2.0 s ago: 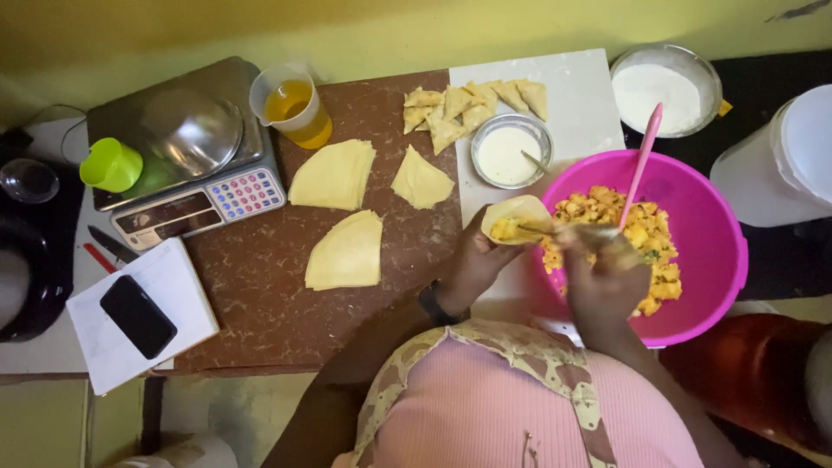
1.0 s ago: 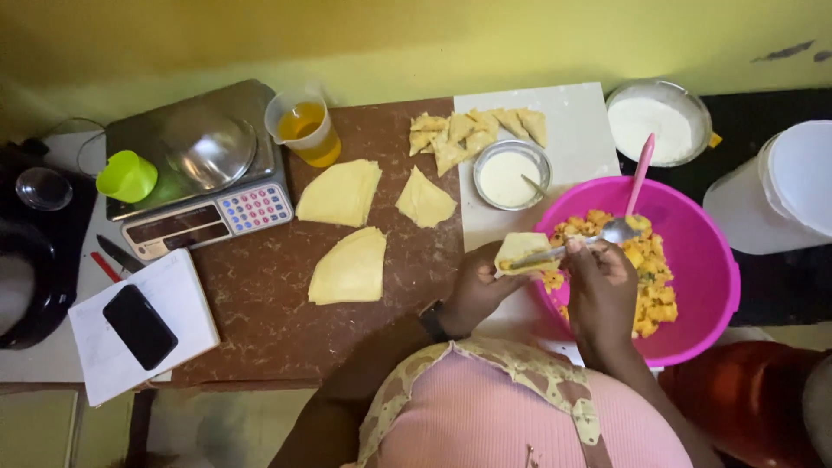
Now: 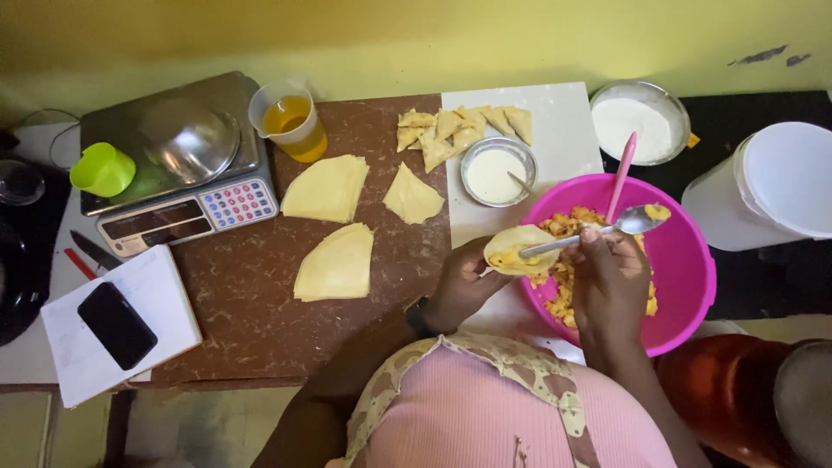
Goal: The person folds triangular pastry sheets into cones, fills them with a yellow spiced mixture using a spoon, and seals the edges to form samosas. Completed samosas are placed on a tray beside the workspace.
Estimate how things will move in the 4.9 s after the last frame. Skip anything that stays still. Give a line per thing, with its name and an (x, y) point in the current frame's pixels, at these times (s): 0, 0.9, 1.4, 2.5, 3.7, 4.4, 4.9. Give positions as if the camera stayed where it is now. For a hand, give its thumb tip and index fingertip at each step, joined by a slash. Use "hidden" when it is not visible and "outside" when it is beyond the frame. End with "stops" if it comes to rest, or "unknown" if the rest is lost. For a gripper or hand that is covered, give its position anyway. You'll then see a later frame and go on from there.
metal spoon: (593, 233) (577, 223) (587, 237) (586, 228) (565, 296) (575, 261) (605, 239)
samosa pastry cone: (521, 251) (527, 247) (519, 262) (505, 237) (501, 258) (510, 253) (517, 257)
left hand: (520, 269)/(518, 241) (524, 283)/(531, 253) (526, 276)/(522, 252) (517, 258)/(510, 225) (508, 278)/(507, 249) (516, 271)/(515, 243) (527, 278)/(526, 241)
right hand: (587, 233)/(594, 245) (570, 226)/(579, 235) (583, 238)/(590, 250) (592, 251)/(583, 233) (562, 311)/(556, 295) (562, 281)/(558, 271) (599, 245)/(611, 255)

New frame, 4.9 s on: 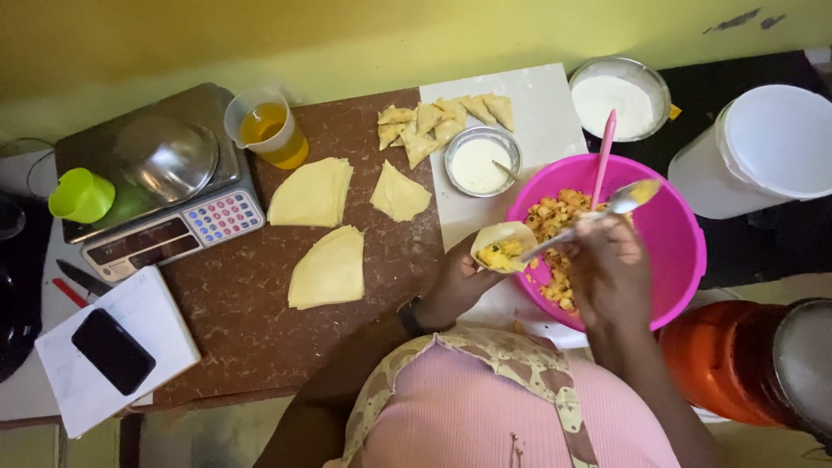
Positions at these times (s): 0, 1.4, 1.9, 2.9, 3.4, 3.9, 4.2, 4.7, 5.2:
metal spoon: (588, 222) (571, 228) (551, 240) (550, 243) (571, 234) (587, 261) (573, 272) (596, 232) (588, 246)
samosa pastry cone: (503, 247) (499, 253) (506, 258) (509, 258) (511, 259) (494, 243) (488, 244) (485, 246) (475, 237)
left hand: (515, 268)/(511, 230) (516, 281)/(509, 241) (512, 273)/(519, 245) (510, 272)/(522, 250) (515, 286)/(519, 235) (502, 269)/(496, 230) (509, 265)/(499, 240) (502, 263)/(503, 240) (491, 255)/(497, 232)
right hand: (583, 229)/(594, 238) (562, 227)/(578, 238) (548, 237)/(558, 250) (540, 239)/(552, 251) (563, 232)/(571, 248) (574, 250)/(579, 256) (556, 279)/(565, 288) (601, 230)/(604, 239) (570, 240)/(583, 241)

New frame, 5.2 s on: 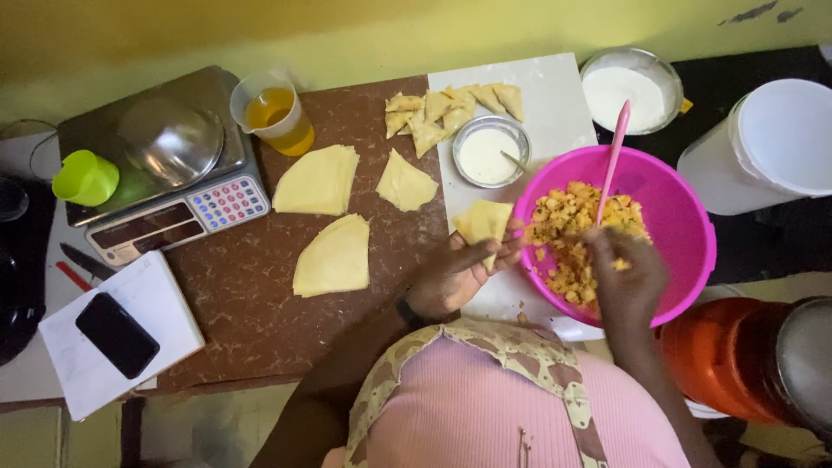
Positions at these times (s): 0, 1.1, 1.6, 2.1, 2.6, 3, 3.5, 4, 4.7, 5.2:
metal spoon: (598, 238) (583, 230) (595, 244) (599, 234) (606, 225) (602, 221) (560, 232) (601, 231) (600, 292) (600, 292)
samosa pastry cone: (484, 226) (501, 250) (496, 244) (501, 250) (497, 238) (511, 244) (507, 256) (497, 259) (490, 240) (479, 238)
left hand: (500, 244)/(506, 222) (519, 268)/(510, 244) (513, 260)/(502, 229) (520, 262)/(510, 240) (511, 260)/(504, 233) (518, 259)/(518, 234) (512, 274)/(511, 247) (500, 276)/(500, 252) (496, 249)/(498, 228) (495, 241)/(488, 227)
right hand: (579, 231)/(592, 233) (580, 230)/(586, 239) (580, 255)/(586, 248) (594, 237)/(601, 239) (614, 220)/(608, 229) (602, 219)/(612, 232) (558, 232)/(566, 239) (599, 229)/(601, 233) (537, 269)/(530, 255) (523, 238)/(519, 215)

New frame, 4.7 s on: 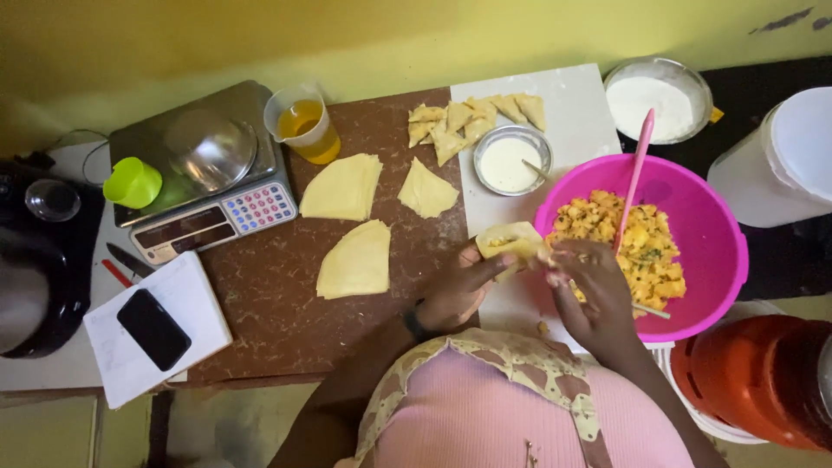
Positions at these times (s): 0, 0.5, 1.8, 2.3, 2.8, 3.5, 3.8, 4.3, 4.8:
samosa pastry cone: (511, 246) (500, 243) (496, 251) (500, 246) (501, 257) (480, 240) (457, 224) (445, 215) (449, 218)
left hand: (517, 255)/(519, 234) (516, 246)/(509, 233) (494, 253)/(502, 246) (502, 257)/(508, 247) (514, 266)/(524, 255) (491, 248)/(492, 235) (461, 219)/(464, 214) (448, 213)/(448, 207) (453, 214)/(454, 212)
right hand: (558, 275)/(551, 261) (544, 244)/(540, 221) (534, 248)/(528, 219) (533, 248)/(525, 212) (532, 245)/(524, 213) (520, 232)/(513, 205) (518, 188)/(514, 167) (489, 191)/(509, 188) (508, 185)/(495, 209)

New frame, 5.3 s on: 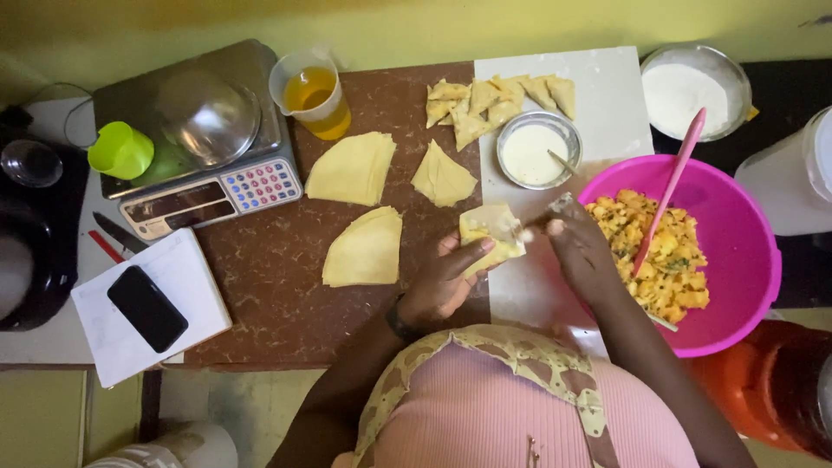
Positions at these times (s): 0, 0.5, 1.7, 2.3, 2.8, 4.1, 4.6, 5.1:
samosa pastry cone: (491, 237) (510, 251) (518, 265) (522, 267) (511, 251) (513, 221) (509, 222) (502, 227)
left hand: (501, 231)/(497, 228) (517, 261)/(514, 247) (515, 277)/(520, 262) (521, 277)/(524, 259) (519, 252)/(521, 234) (494, 223)/(495, 204) (481, 215)/(482, 187) (506, 247)/(492, 218)
right hand: (554, 228)/(534, 232) (570, 244)/(546, 221) (596, 229)/(541, 225) (572, 218)/(544, 210) (546, 230)/(549, 202) (508, 242)/(554, 189) (505, 239)/(545, 192) (519, 227)/(533, 191)

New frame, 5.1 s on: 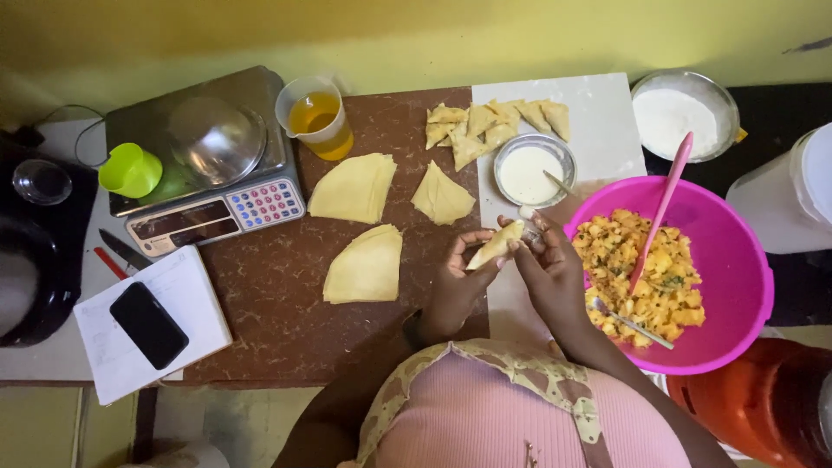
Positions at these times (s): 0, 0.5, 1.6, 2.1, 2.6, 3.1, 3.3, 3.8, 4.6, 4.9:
samosa pastry cone: (497, 244) (494, 249) (492, 259) (493, 266) (496, 264) (495, 282) (495, 283) (559, 152) (539, 103) (577, 112)
folded pastry sheet: (442, 196) (442, 196) (442, 196) (442, 196) (442, 196) (442, 196) (442, 196) (442, 196) (457, 193) (477, 198)
left hand: (501, 264)/(487, 236) (502, 259)/(484, 237) (486, 246)/(491, 233) (499, 253)/(503, 234) (484, 249)/(492, 233) (483, 258)/(487, 252) (482, 258)/(488, 254) (433, 213)/(453, 206) (442, 194)/(451, 190) (457, 204)/(465, 189)
right hand: (513, 244)/(526, 210) (514, 242)/(525, 206) (508, 247)/(524, 219) (515, 241)/(524, 218) (508, 278)/(517, 223) (506, 287)/(505, 233) (502, 284)/(501, 228) (556, 166)/(584, 146) (540, 136)/(535, 96) (525, 200)/(528, 164)

